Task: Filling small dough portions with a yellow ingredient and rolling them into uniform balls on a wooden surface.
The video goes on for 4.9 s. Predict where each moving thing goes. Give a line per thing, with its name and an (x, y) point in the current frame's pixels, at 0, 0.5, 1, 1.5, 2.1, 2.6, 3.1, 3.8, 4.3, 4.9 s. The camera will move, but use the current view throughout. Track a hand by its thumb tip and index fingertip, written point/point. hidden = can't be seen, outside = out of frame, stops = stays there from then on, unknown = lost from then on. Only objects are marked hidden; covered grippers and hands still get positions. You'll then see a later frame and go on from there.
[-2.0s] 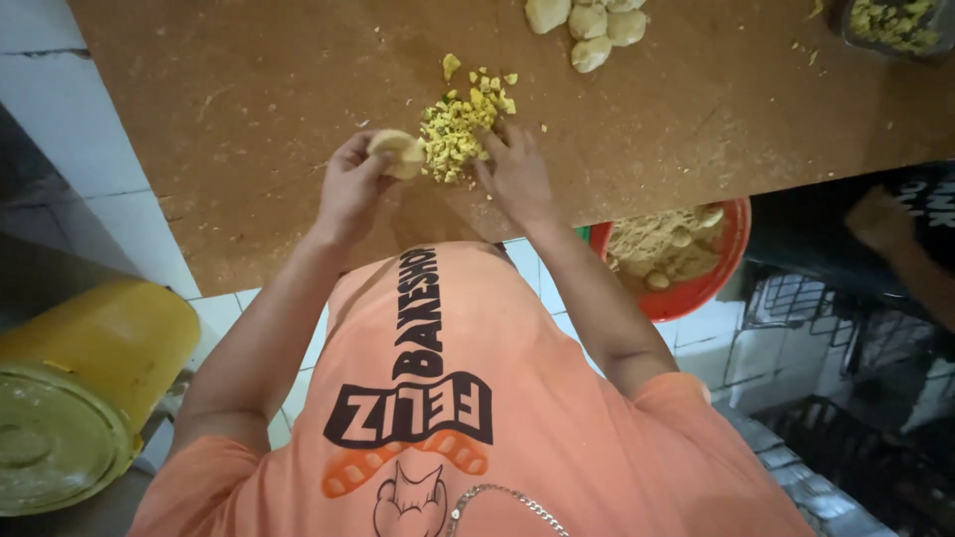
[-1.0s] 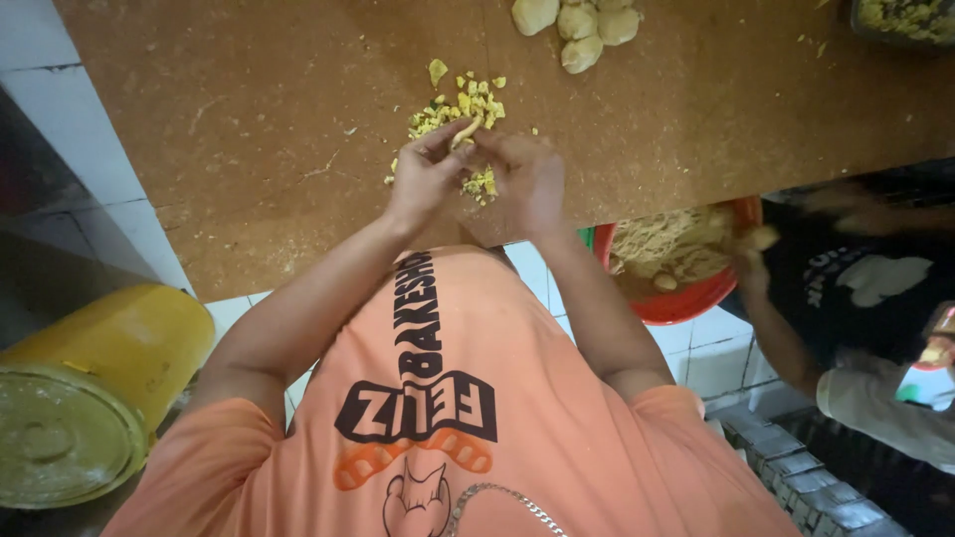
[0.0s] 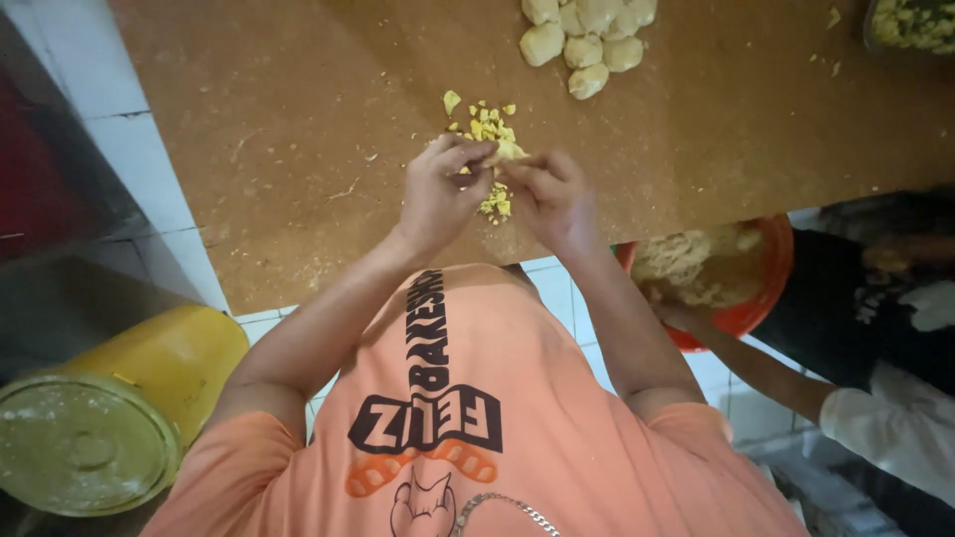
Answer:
pale dough portion: (506, 152) (514, 181) (542, 215) (530, 221) (714, 258) (714, 258) (714, 258) (714, 258) (714, 258) hidden
pale dough portion: hidden hidden hidden outside (580, 211) (515, 201) (444, 191) (425, 166) (482, 167) (473, 146)
pile of crumbled yellow filling: (485, 149) (485, 149) (485, 149) (485, 149) (485, 149) (485, 149) (463, 162) (459, 165) (467, 166) (467, 166)
left hand: (487, 171)/(494, 145) (526, 206)/(518, 177) (584, 21)/outside outside (588, 206)/(577, 205) (497, 253)/(500, 237) (443, 202)/(453, 180) (419, 155)/(424, 148) (493, 177)/(478, 149) (476, 159)/(477, 138)
right hand: (505, 179)/(501, 169) (539, 205)/(548, 192) (572, 194)/(566, 191) (576, 190)/(587, 192) (576, 221)/(595, 204) (535, 153)/(580, 124) (471, 184)/(480, 155) (487, 187)/(482, 175) (488, 205)/(488, 159) (485, 152)/(499, 151)

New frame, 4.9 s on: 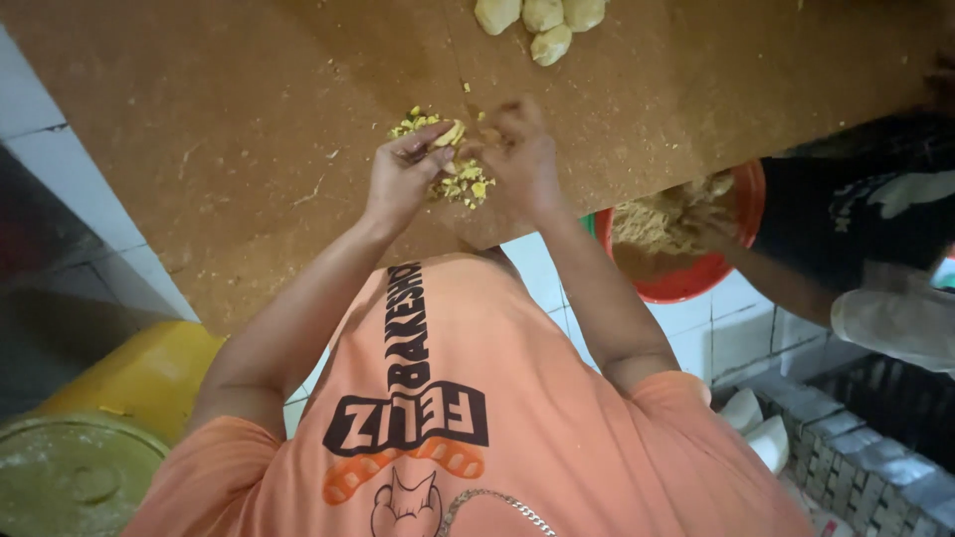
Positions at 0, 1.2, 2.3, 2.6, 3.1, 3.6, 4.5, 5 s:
pale dough portion: (448, 136) (488, 138) (512, 187) (506, 182) (685, 209) (685, 209) (685, 209) hidden
pale dough portion: hidden hidden hidden outside (559, 192) (562, 217) (554, 194) (362, 184)
pile of crumbled yellow filling: (448, 164) (448, 164) (448, 164) (448, 164) (448, 164) (448, 164) (460, 161) (424, 142)
left hand: (453, 150)/(451, 126) (503, 185)/(509, 160) unknown
right hand: (462, 143)/(477, 139) (516, 187)/(508, 184) (538, 175)/(534, 173) (535, 166)/(534, 162) (644, 237)/(650, 233) (556, 230)/(572, 202) (552, 183)/(577, 172) (428, 177)/(422, 119)

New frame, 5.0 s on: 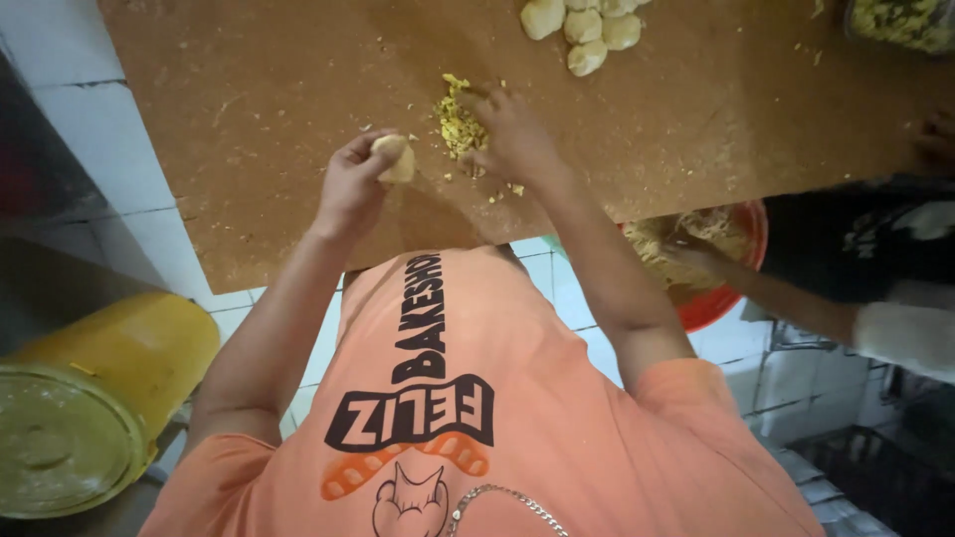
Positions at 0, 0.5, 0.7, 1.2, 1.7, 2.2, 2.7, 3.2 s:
pale dough portion: (394, 158) (431, 138) (474, 129) (466, 102) (491, 88) (495, 101) (528, 142) (565, 165)
pile of crumbled yellow filling: (461, 124) (467, 138) (481, 137) stops
left hand: (401, 152)/(395, 130) (427, 123)/(426, 117) (457, 121)/(462, 118) (475, 119)/(470, 90) (468, 94)/(482, 73) (486, 109)/(496, 91) (512, 157)/(523, 141) (519, 150)/(518, 128)
right hand: (460, 159)/(463, 103) (465, 135)/(467, 117) (472, 144)/(475, 107) (482, 117)/(478, 108) (488, 97)/(501, 90) (502, 125)/(505, 88) (538, 152)/(547, 146) (569, 163)/(576, 160)

